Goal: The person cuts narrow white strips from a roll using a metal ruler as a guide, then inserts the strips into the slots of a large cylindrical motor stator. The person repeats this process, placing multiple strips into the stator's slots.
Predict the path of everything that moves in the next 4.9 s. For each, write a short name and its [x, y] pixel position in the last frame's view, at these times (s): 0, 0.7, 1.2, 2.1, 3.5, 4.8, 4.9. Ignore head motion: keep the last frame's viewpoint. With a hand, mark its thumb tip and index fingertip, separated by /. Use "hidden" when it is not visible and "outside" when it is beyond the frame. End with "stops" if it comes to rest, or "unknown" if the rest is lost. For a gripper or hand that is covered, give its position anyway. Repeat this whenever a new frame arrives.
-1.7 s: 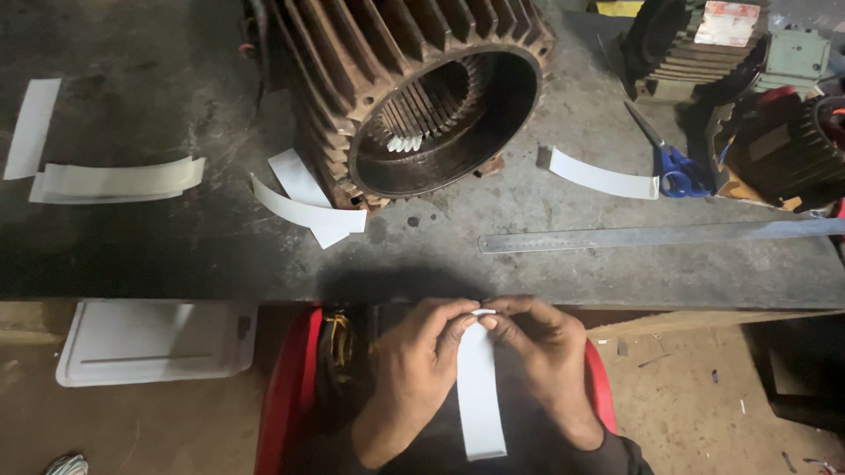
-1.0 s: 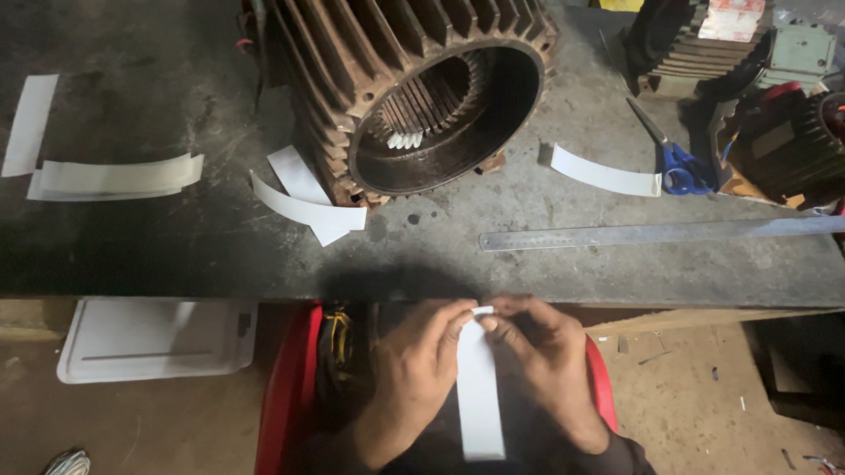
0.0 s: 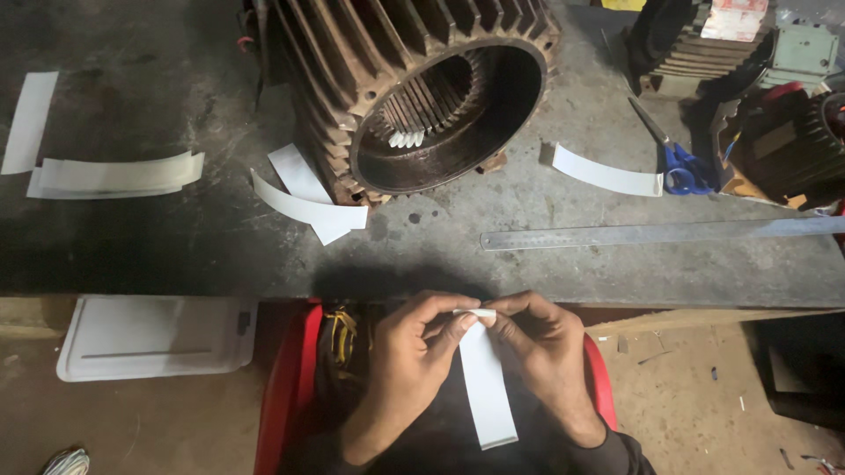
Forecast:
white insulation paper strip: [485, 380] [471, 379] [469, 381] [470, 379] [465, 370] [447, 361] [447, 363]

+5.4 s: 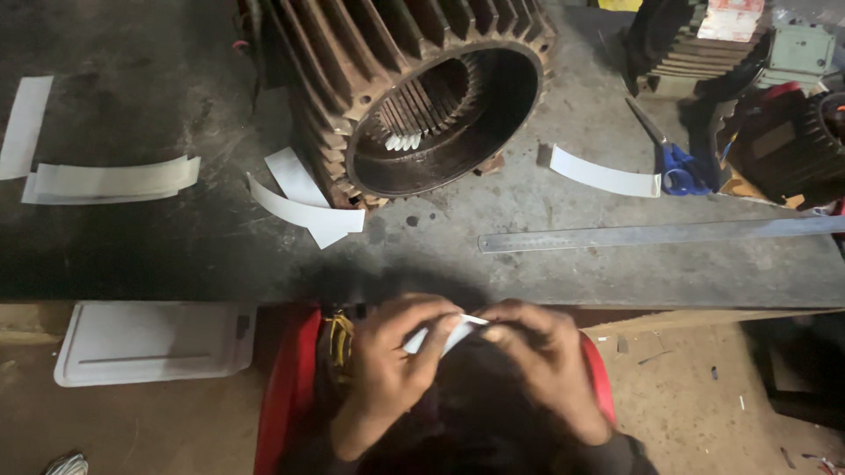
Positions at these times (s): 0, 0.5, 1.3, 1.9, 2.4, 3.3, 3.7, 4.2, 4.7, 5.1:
white insulation paper strip: [438, 335] [395, 265] [400, 265] [402, 264] [401, 263] [404, 265] [402, 269] [444, 278] [476, 322] [479, 338]
long steel ruler: [667, 234] [666, 234] [654, 246] [656, 246] [652, 241] [662, 242] [671, 243] stops
left hand: [457, 313]/[455, 302] [454, 287]/[458, 270] [489, 327]/[465, 271] [491, 328]/[468, 271] [482, 323]/[458, 263] [484, 317]/[456, 259] [482, 319]/[455, 269] [402, 274]/[401, 253] [455, 330]/[458, 313] [476, 347]/[480, 323]
right hand: [486, 334]/[484, 319] [507, 248]/[503, 215] [476, 262]/[481, 250] [475, 247]/[484, 233] [474, 253]/[479, 237] [495, 244]/[501, 232] [476, 277]/[483, 251] [517, 308]/[530, 302] [498, 329]/[504, 308] [485, 334]/[488, 326]

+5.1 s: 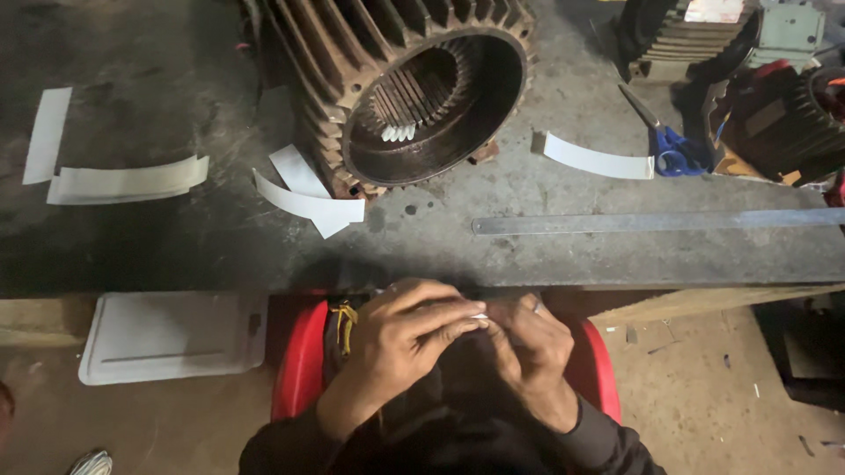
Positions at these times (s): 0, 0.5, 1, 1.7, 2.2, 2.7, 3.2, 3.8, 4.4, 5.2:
white insulation paper strip: [477, 318] [373, 254] [389, 252] [399, 248] [399, 247] [401, 247] [400, 248] [400, 245] [400, 242] [323, 229]
long steel ruler: [663, 222] [664, 222] [661, 208] [645, 215] [641, 223] [640, 216] [631, 214] [633, 225] [639, 232] [673, 212]
left hand: [473, 325]/[476, 302] [451, 250]/[443, 227] [463, 246]/[457, 238] [488, 291]/[461, 242] [490, 289]/[464, 248] [489, 288]/[466, 241] [476, 290]/[449, 238] [484, 291]/[452, 237] [485, 284]/[451, 230] [415, 275]/[396, 238]
right hand: [485, 316]/[486, 307] [520, 251]/[509, 227] [492, 223]/[491, 206] [472, 239]/[478, 221] [477, 234]/[485, 219] [468, 210]/[478, 191] [471, 233]/[471, 220] [478, 247]/[483, 232] [479, 256]/[485, 238] [541, 141]/[539, 127]

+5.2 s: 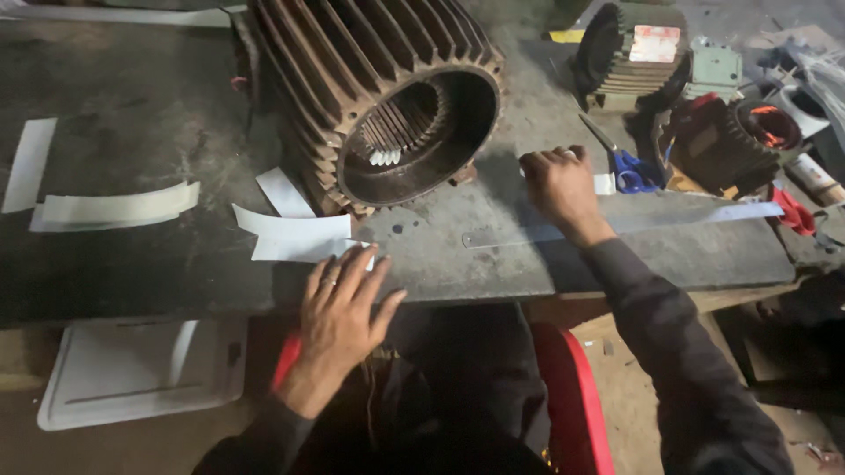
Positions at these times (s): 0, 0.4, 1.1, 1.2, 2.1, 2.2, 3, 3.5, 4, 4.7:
white insulation paper strip: [570, 179] [571, 181] [463, 295] [461, 290] [431, 302] [420, 274] [393, 265] [392, 278] [398, 275] [399, 274]
long steel ruler: [629, 226] [629, 226] [629, 226] [629, 226] [629, 226] [629, 226] [633, 224] [618, 238] stops
left hand: [402, 292]/[382, 257] [418, 291]/[412, 283] [450, 305]/[449, 290] [449, 308]/[446, 294] [440, 302]/[430, 292] [430, 282]/[425, 277] [479, 302]/[446, 258] [492, 334]/[455, 278] [494, 332]/[459, 277] [483, 326]/[445, 268]
right hand: [512, 165]/[509, 153] [508, 170]/[506, 145] [457, 305]/[462, 281] [457, 310]/[462, 282] [457, 302]/[459, 299] [472, 261]/[483, 243] [468, 244]/[468, 231] [462, 272]/[463, 259] [459, 254]/[461, 242] [462, 263]/[470, 252]

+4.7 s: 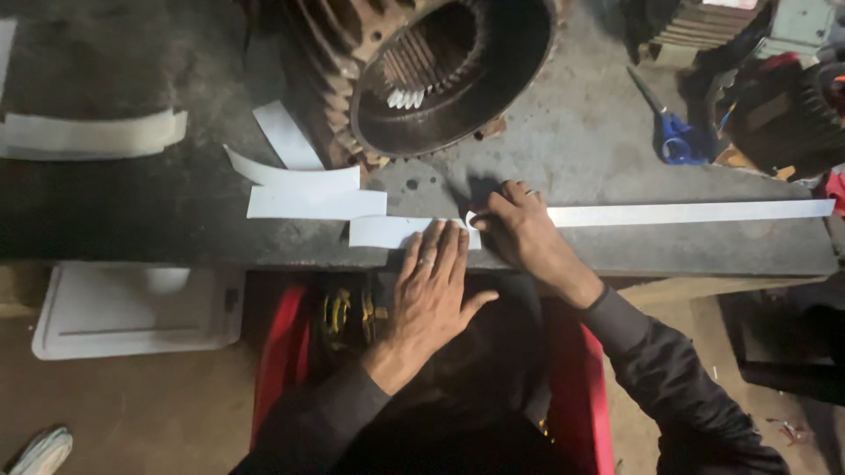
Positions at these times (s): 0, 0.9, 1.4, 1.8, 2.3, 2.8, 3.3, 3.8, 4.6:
white insulation paper strip: [409, 232] [413, 231] [433, 230] [475, 243] [488, 272] [498, 273] [476, 299] [389, 263] [414, 220]
long steel ruler: [655, 214] [666, 208] [680, 205] [680, 205] [680, 205] [680, 205] [680, 205] [680, 205] [687, 210]
left hand: [496, 295]/[461, 231] [498, 290]/[461, 225] [503, 318]/[485, 277] [476, 281]/[481, 275] [479, 297]/[480, 296] [483, 293]/[474, 245] [483, 287]/[481, 276] [440, 261]/[436, 251] [500, 275]/[472, 225]
right hand: [478, 226]/[488, 214] [500, 226]/[502, 212] [499, 241]/[506, 229] [510, 303]/[517, 288] [518, 281]/[503, 274] [515, 274]/[513, 266] [501, 290]/[503, 284] [509, 232]/[526, 211] [507, 218]/[508, 202]

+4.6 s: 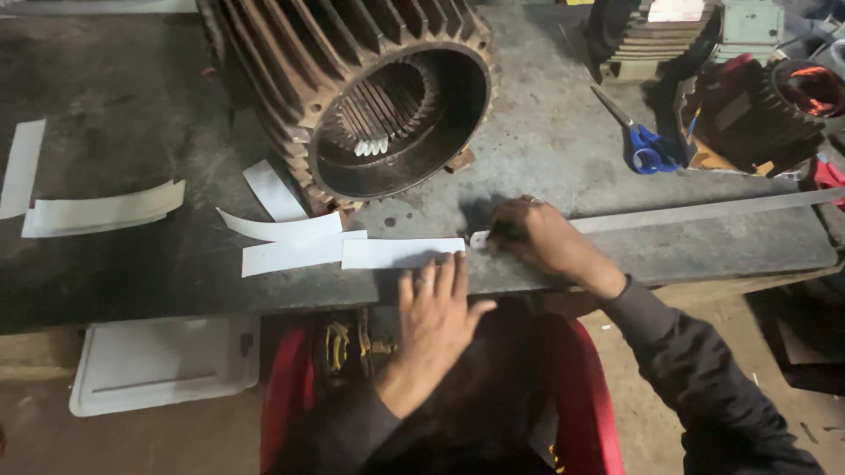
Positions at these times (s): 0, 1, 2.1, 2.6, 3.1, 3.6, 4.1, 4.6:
white insulation paper strip: [403, 253] [408, 259] [411, 262] [409, 258] [414, 256] [426, 268] [489, 352] [466, 277]
long steel ruler: [664, 216] [639, 220] [641, 223] [636, 233] [634, 240] [662, 199] [669, 202] [669, 202]
left hand: [491, 298]/[459, 253] [509, 312]/[472, 263] [482, 316]/[456, 264] [489, 307]/[461, 254] [493, 307]/[462, 255] [488, 305]/[483, 275] [471, 282]/[479, 269] [467, 295]/[458, 251]
right hand: [492, 242]/[492, 227] [478, 252]/[484, 240] [480, 248]/[480, 234] [486, 265]/[488, 250] [491, 279]/[492, 267] [516, 210]/[514, 189] [509, 281]/[508, 281] [473, 302]/[483, 286]

